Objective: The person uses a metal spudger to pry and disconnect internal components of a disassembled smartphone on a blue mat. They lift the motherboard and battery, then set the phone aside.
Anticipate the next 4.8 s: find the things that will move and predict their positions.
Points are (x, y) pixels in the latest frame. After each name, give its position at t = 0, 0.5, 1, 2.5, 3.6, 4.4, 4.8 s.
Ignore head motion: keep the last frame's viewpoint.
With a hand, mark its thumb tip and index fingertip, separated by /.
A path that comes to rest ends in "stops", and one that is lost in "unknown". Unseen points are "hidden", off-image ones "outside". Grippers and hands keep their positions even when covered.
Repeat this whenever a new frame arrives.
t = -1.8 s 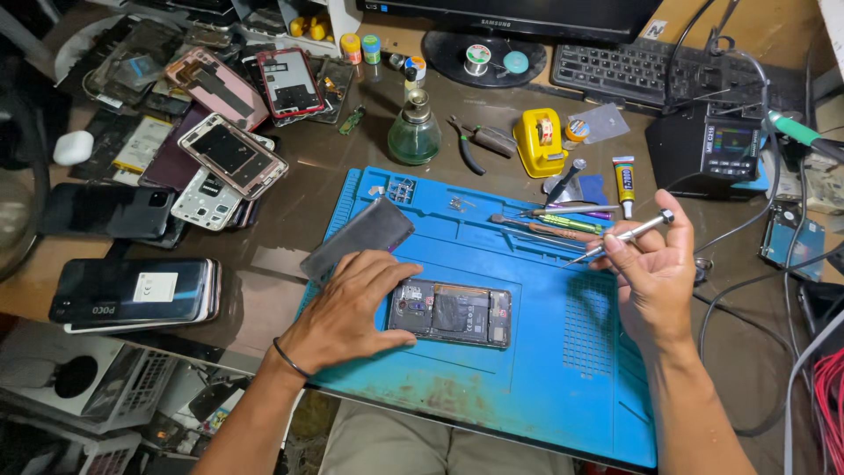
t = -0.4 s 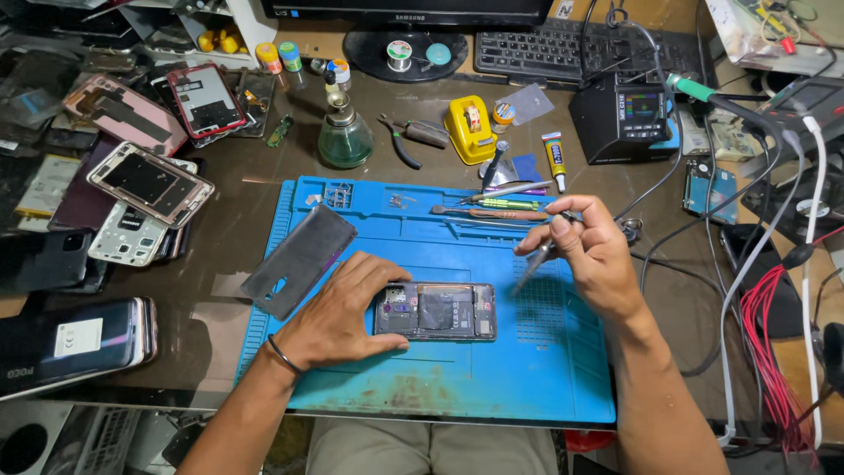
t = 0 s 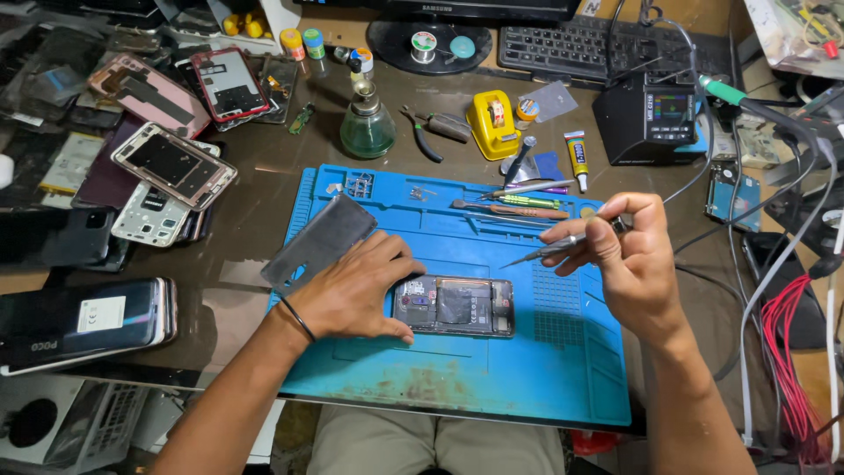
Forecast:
silver precision screwdriver: (567, 243) (495, 275) (489, 273) (450, 269) (466, 263) (471, 258) (481, 254)
left hand: (409, 345)/(415, 275) (427, 346)/(425, 281) (426, 345)/(428, 281) (452, 279)/(462, 271) (430, 277)/(431, 262) (427, 295)/(428, 276) (432, 302)/(433, 277)
right hand: (596, 222)/(603, 213) (481, 282)/(509, 249) (477, 278)/(496, 251) (449, 258)/(440, 243) (460, 265)/(452, 219) (468, 267)/(461, 216) (475, 262)/(476, 210)

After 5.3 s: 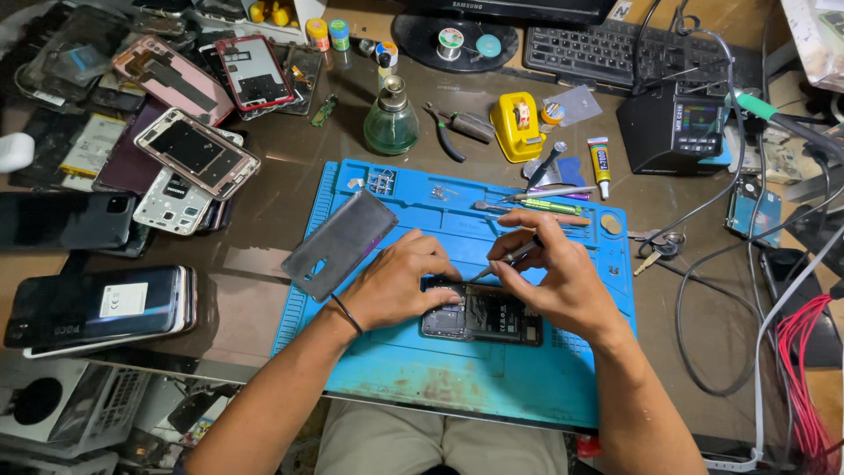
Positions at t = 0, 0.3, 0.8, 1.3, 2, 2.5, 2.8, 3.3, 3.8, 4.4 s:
silver precision screwdriver: (508, 260) (508, 259) (506, 262) (490, 274) (500, 269) (589, 295) (597, 326) (592, 322) (523, 279) (522, 280)
right hand: (500, 268)/(502, 221) (500, 268)/(502, 223) (497, 271)/(496, 224) (485, 282)/(478, 246) (492, 274)/(494, 232) (581, 303)/(597, 266) (597, 324)/(613, 300) (596, 320)/(614, 295) (524, 283)/(539, 254) (526, 283)/(540, 254)

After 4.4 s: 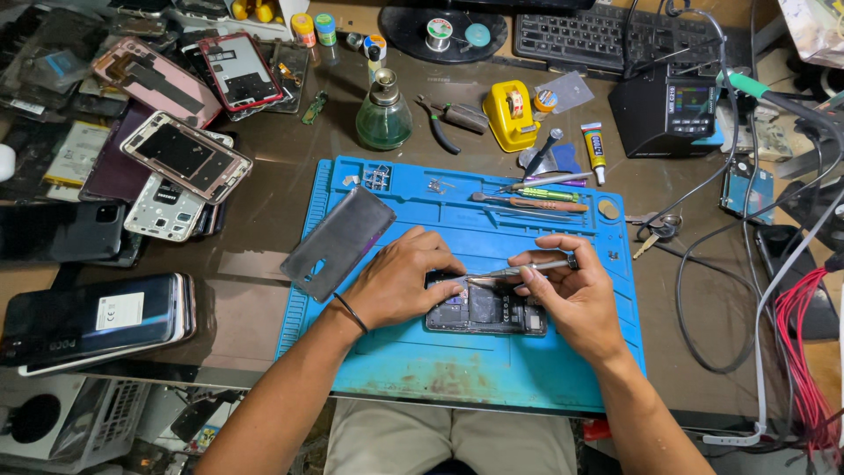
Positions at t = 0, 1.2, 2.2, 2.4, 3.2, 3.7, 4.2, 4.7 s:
silver precision screwdriver: (524, 269) (527, 269) (529, 269) (553, 264) (559, 283) (527, 297) (497, 294) (486, 289)
left hand: (459, 290)/(461, 276) (462, 290)/(461, 272) (462, 282)/(462, 275) (443, 240)/(444, 238) (435, 232)/(438, 228) (451, 341)/(454, 265) (455, 338)/(454, 268) (451, 334)/(456, 270)
right hand: (528, 272)/(540, 242) (531, 273)/(545, 242) (531, 274)/(547, 243) (549, 267)/(569, 242) (545, 287)/(571, 254) (522, 303)/(530, 273) (485, 294)/(488, 264) (470, 294)/(474, 267)

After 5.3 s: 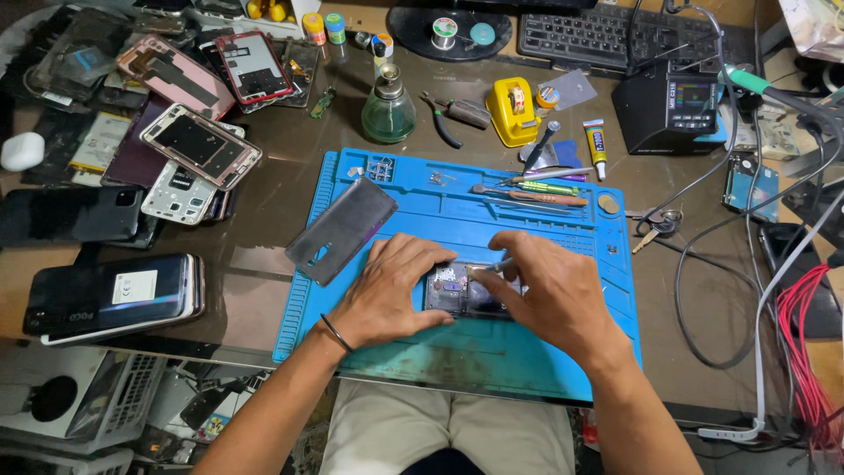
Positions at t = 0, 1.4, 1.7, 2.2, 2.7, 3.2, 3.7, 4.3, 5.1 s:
silver precision screwdriver: (491, 268) (509, 270) (516, 271) (549, 255) (502, 275) (488, 275) (448, 266) (469, 267) (477, 264)
left hand: (450, 320)/(454, 259) (461, 313)/(459, 273) (457, 288)/(449, 286) (458, 207)/(457, 202) (449, 215)/(449, 211) (429, 258)/(434, 255) (427, 267)/(434, 259) (429, 271)/(433, 263) (437, 322)/(438, 261)
right hand: (483, 273)/(492, 245) (503, 273)/(512, 236) (506, 274)/(525, 236) (538, 252)/(569, 222) (491, 280)/(507, 244) (478, 279)/(487, 242) (453, 269)/(452, 256) (466, 267)/(468, 247) (466, 274)/(478, 239)

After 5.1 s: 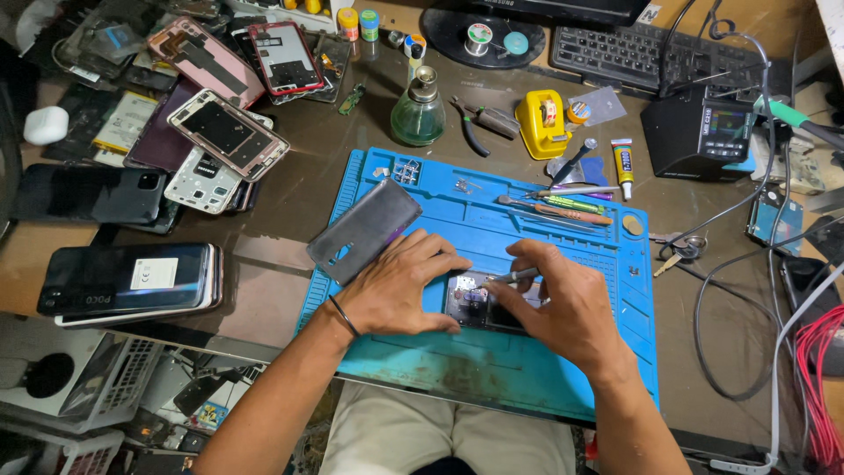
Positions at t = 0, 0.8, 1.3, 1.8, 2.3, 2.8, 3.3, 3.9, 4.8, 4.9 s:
silver precision screwdriver: (508, 277) (525, 263) (514, 265) (507, 262) (500, 259) (502, 256) (502, 255) (504, 254) stops
left hand: (460, 333)/(464, 270) (454, 257)/(451, 258) (454, 252)/(441, 254) (456, 248)/(432, 263) (451, 249)/(450, 251) (458, 251)/(445, 260) (464, 249)/(443, 260) (462, 261)/(461, 259) (463, 272)/(458, 267) (462, 270)/(459, 267)
right hand: (495, 286)/(511, 252) (526, 265)/(543, 238) (508, 267)/(521, 242) (480, 250)/(492, 247) (489, 255)/(488, 237) (485, 257)/(490, 213) (504, 266)/(498, 222) (495, 266)/(499, 217) (509, 257)/(514, 211) (507, 258)/(513, 213)

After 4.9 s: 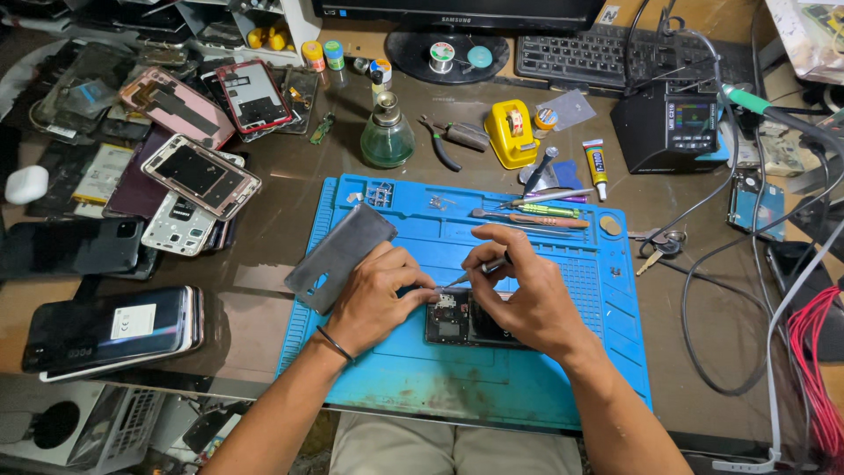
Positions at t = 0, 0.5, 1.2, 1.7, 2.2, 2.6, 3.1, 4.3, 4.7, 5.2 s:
silver precision screwdriver: (477, 272) (481, 271) (508, 262) (595, 319) (598, 318) (596, 319) (494, 280) (495, 282) (481, 303) (458, 315)
left hand: (437, 290)/(433, 287) (431, 283)/(431, 280) (432, 288)/(429, 284) (432, 286)/(427, 286) (431, 285)/(426, 283) (427, 280)/(422, 280) (423, 282)/(431, 278) (427, 283)/(432, 279) (432, 281)/(418, 284) (432, 280)/(402, 295)
right hand: (475, 275)/(474, 231) (478, 273)/(480, 229) (499, 265)/(511, 218) (585, 316)/(606, 286) (594, 313)/(612, 278) (595, 313)/(612, 278) (494, 285)/(505, 250) (495, 288)/(505, 253) (483, 308)/(488, 265) (452, 318)/(451, 292)

